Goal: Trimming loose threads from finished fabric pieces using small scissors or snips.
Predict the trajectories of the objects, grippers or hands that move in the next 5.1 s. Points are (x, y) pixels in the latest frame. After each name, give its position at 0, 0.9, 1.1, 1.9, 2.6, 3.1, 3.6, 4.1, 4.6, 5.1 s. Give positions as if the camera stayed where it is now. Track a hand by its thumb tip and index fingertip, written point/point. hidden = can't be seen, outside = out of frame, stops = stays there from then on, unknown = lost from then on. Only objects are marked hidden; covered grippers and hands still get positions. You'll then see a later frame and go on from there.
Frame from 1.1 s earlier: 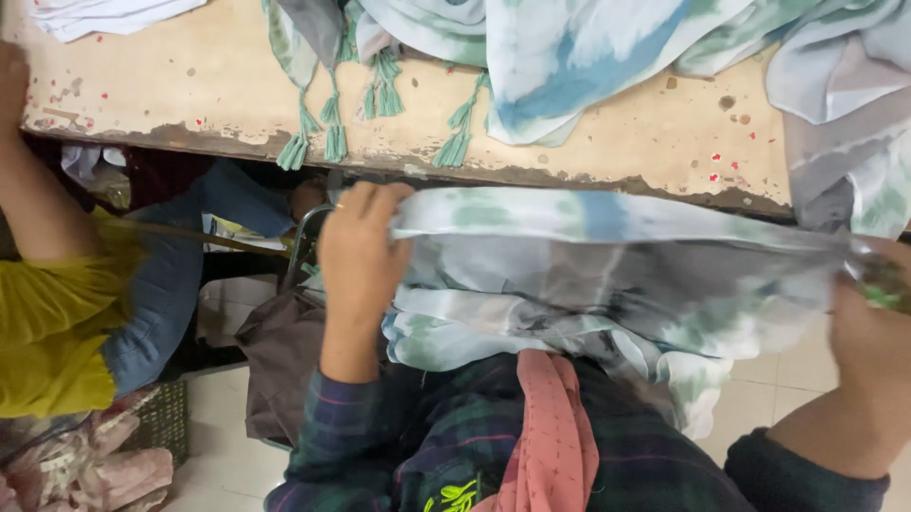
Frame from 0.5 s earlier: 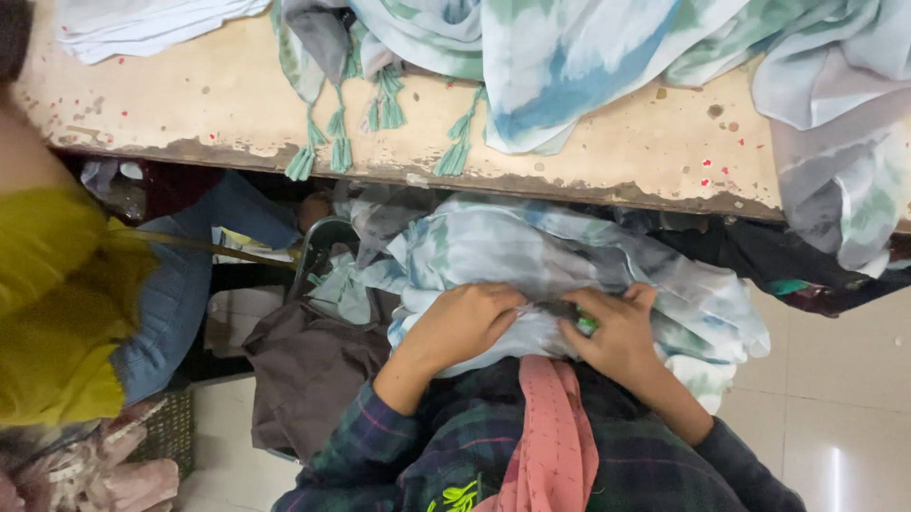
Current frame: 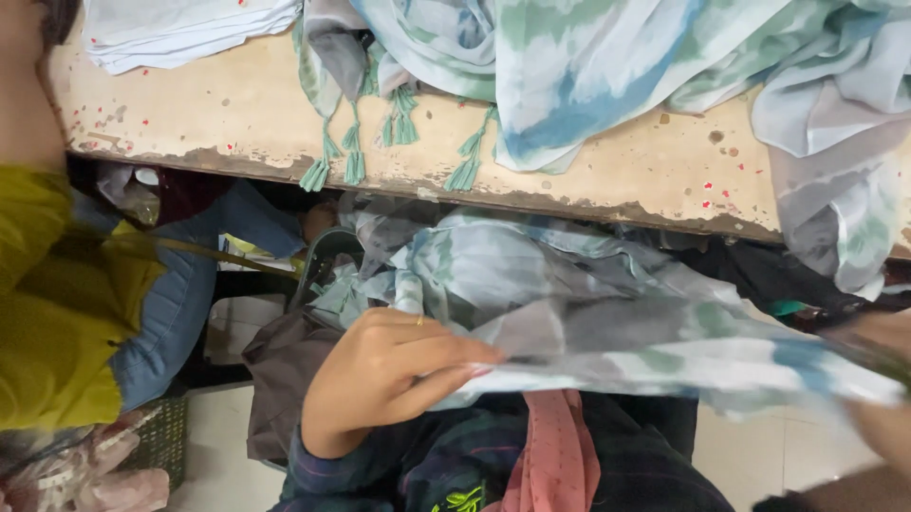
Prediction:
green, blue and grey tie-dye scarf: (569, 320) (556, 306) (571, 309) (576, 295) (569, 291) (567, 291) (565, 290) (561, 303) (571, 293) (565, 294)
green thread snips: (894, 364) (659, 326) (698, 302) (644, 317) (662, 330) (634, 337) (618, 335) (737, 319) (621, 345) (624, 320)
left hand: (470, 366)/(493, 358) (530, 314)/(518, 325) (572, 308)/(545, 313) (568, 289)/(539, 308) (560, 351)/(540, 366) (551, 355)/(538, 371) (547, 351)/(531, 370) (550, 316)/(509, 313) (559, 298)/(561, 323) (555, 294)/(568, 316)
right hand: (775, 343)/(785, 310) (626, 331)/(622, 318) (667, 297)/(679, 322) (628, 313)/(630, 303) (652, 353)/(632, 320) (618, 353)/(609, 322) (617, 344)/(606, 319) (684, 316)/(675, 312) (595, 307)/(581, 309) (609, 321)/(622, 302)

